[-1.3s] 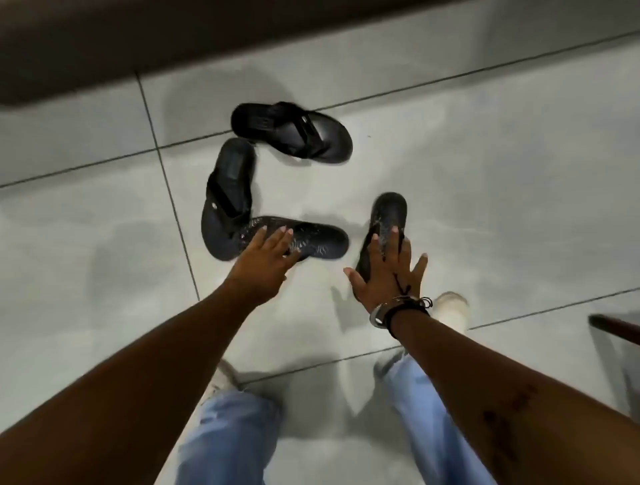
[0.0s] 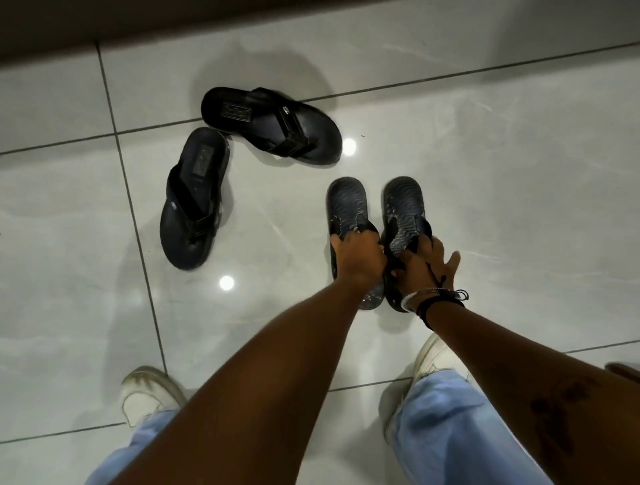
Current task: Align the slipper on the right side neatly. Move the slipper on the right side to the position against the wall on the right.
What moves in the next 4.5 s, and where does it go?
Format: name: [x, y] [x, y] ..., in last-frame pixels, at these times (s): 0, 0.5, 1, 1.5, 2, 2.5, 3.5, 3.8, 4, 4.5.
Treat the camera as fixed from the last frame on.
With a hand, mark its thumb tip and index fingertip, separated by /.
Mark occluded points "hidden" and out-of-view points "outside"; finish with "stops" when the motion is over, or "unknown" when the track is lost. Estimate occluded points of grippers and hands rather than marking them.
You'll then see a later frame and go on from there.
black flip-flop with wavy patterned footbed: [354, 241] [349, 243] [349, 243] [349, 243] [349, 243] [354, 245] [419, 153] [406, 149] stops
black flip-flop with wavy patterned footbed: [406, 241] [394, 243] [394, 243] [394, 243] [394, 243] [402, 237] [469, 147] [460, 144] stops
black flip-flop with heel label: [194, 198] [193, 190] [164, 240] [153, 264] [154, 272] stops
black flip-flop with heel label: [273, 125] [273, 125] [235, 209] [214, 270] stops
left hand: [378, 246]/[379, 255] [215, 216]/[204, 212] [190, 269]/[182, 267] [172, 294]/[172, 302] [238, 264]/[230, 258] [310, 251]/[287, 221] [318, 238]/[298, 214] stops
right hand: [395, 271]/[400, 256] [279, 165]/[266, 137] [235, 237]/[241, 236] [188, 296]/[191, 298] [301, 257]/[311, 227] [379, 252]/[386, 251] [439, 148]/[452, 147] [428, 144]/[432, 146] [428, 144]/[432, 146] [423, 150]/[433, 147]

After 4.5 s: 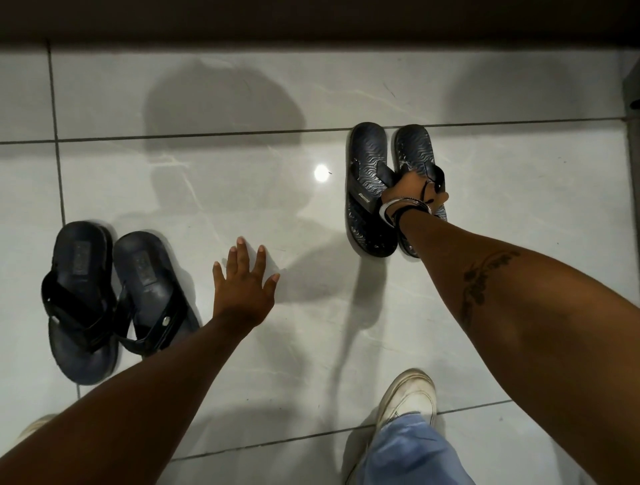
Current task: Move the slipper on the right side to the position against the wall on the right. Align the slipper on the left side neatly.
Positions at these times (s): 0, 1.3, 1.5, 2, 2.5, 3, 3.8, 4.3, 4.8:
black flip-flop with wavy patterned footbed: [371, 189] [356, 191] stops
black flip-flop with wavy patterned footbed: [419, 190] [399, 191] stops
black flip-flop with heel label: [81, 302] [74, 303] [67, 297] [19, 223] [23, 225] [18, 224] outside stops
black flip-flop with heel label: [156, 301] [160, 306] [157, 303] [106, 233] [119, 227] [119, 227] [105, 220] [107, 212] [98, 211]
left hand: [274, 275]/[258, 246] [118, 326]/[113, 330] [113, 316]/[109, 318] [62, 235]/[49, 234] [66, 236]/[58, 233] [67, 236]/[56, 233] [101, 238]/[97, 238] [104, 229]/[100, 233] [97, 227]/[91, 232]
right hand: [387, 192]/[396, 191] [225, 305]/[215, 263] [220, 304]/[211, 260] [224, 300]/[213, 261] [220, 309]/[212, 261] [215, 311]/[210, 262] stops

